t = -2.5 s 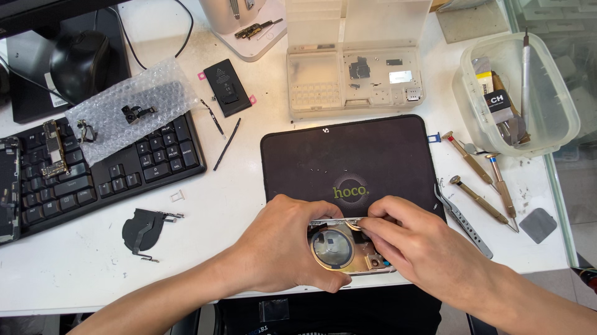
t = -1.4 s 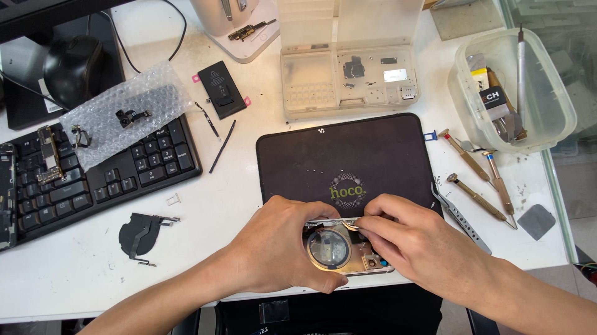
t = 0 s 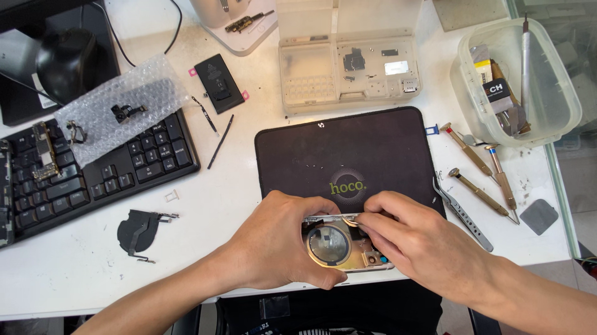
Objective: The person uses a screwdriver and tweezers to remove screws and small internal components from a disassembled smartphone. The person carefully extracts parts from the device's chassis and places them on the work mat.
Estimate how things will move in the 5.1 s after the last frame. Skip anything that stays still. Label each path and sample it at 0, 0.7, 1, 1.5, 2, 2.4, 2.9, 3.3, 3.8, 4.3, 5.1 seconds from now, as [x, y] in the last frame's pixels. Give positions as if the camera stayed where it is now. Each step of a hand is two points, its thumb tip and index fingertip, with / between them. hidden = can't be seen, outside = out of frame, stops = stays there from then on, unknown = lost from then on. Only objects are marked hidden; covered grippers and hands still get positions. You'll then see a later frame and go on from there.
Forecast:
curved metal tweezers: [391, 234] [392, 233] [391, 239] [376, 218] [374, 214] [370, 216] [407, 210] [424, 210] [412, 214] [405, 221] [413, 221]
left hand: [334, 281]/[330, 222] [334, 283]/[331, 222] [331, 287]/[330, 223] [331, 291]/[325, 212] [329, 289]/[324, 216] [327, 291]/[322, 218] [325, 290]/[331, 219] [329, 287]/[334, 216] [328, 281]/[334, 216] [327, 283]/[333, 215] [323, 288]/[334, 214]
right hand: [371, 240]/[361, 222] [370, 240]/[359, 223] [366, 245]/[359, 224] [349, 228]/[343, 216] [347, 222]/[348, 210] [344, 223]/[345, 209] [374, 222]/[380, 210] [389, 218]/[386, 205] [376, 222]/[370, 208] [390, 229]/[373, 217] [405, 244]/[412, 232]

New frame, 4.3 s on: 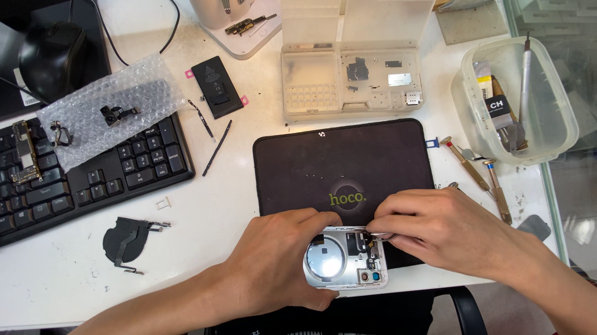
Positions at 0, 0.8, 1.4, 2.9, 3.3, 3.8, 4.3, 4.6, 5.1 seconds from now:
curved metal tweezers: [407, 234] [414, 234] [414, 230] [420, 263] [419, 262] [433, 246] [434, 243] [436, 228] [422, 209]
left hand: [328, 297]/[335, 227] [323, 302]/[335, 225] [320, 294]/[339, 224] [322, 291]/[336, 222] [321, 293]/[334, 224] [318, 291]/[331, 215] stops
right hand: [390, 242]/[375, 229] [406, 257]/[413, 245] [400, 255]/[398, 236] [409, 264]/[406, 243] [407, 264]/[402, 244] [416, 244]/[410, 225] [430, 251]/[427, 227] [423, 232]/[427, 211] [399, 230]/[402, 219]

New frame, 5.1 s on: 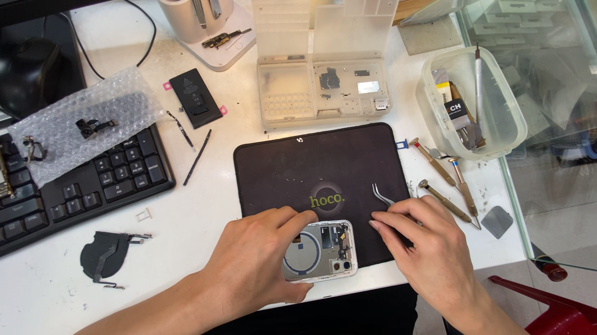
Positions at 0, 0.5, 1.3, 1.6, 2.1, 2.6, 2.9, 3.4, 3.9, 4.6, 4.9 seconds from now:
opened smartphone chassis: [309, 251] [308, 253] [311, 257] [310, 258] [306, 260] [325, 258] [323, 257] [315, 254] stops
left hand: [302, 291]/[311, 217] [306, 295]/[310, 216] [303, 301]/[309, 231] [304, 303]/[309, 235] [301, 303]/[309, 231] [299, 283]/[325, 226] [303, 293]/[325, 225] [305, 289]/[321, 226] [311, 291]/[320, 221] [314, 289]/[317, 222] [314, 294]/[312, 230]
right hand: [376, 227]/[379, 216] [374, 238]/[376, 226] [382, 225]/[371, 219] [383, 231]/[371, 227] [376, 234]/[369, 227] [389, 236]/[380, 224] [396, 241]/[392, 233] [397, 241]/[397, 234] [395, 228]/[390, 222] [403, 227]/[395, 222] [387, 229]/[379, 224]

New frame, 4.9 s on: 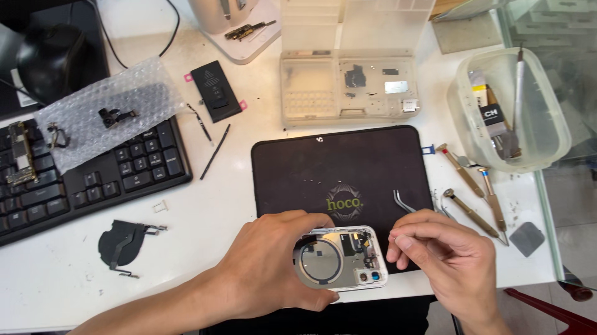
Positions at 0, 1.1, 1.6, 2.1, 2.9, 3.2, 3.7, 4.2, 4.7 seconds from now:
left hand: [324, 304]/[325, 234] [328, 295]/[320, 236] [326, 290]/[320, 242] [325, 292]/[317, 241] [322, 297]/[314, 242] [323, 301]/[315, 242] [324, 304]/[314, 243] [323, 304]/[313, 243] [326, 300]/[313, 243]
right hand: [405, 240]/[396, 233] [338, 227]/[332, 227] [332, 230]/[327, 228] [332, 229]/[325, 230] [337, 235]/[327, 232] [339, 238]/[333, 232] [333, 239]/[330, 233] stops

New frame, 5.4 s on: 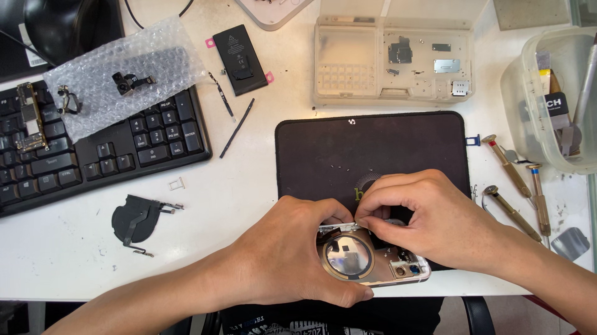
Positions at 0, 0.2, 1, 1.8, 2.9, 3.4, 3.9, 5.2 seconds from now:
curved metal tweezers: hidden hidden hidden hidden hidden [438, 212] [438, 212] [462, 195]
left hand: [353, 299]/[340, 232] [357, 303]/[346, 240] [353, 303]/[344, 238] [356, 304]/[351, 231] [354, 302]/[346, 234] [356, 302]/[349, 232] [355, 304]/[347, 241] [360, 301]/[352, 232]
right hand: [369, 226]/[363, 222] [366, 227]/[361, 223] [364, 228]/[359, 221] [375, 230]/[365, 217] [384, 240]/[368, 229] [386, 254]/[370, 231] [390, 257]/[379, 242] [457, 207]/[457, 187]

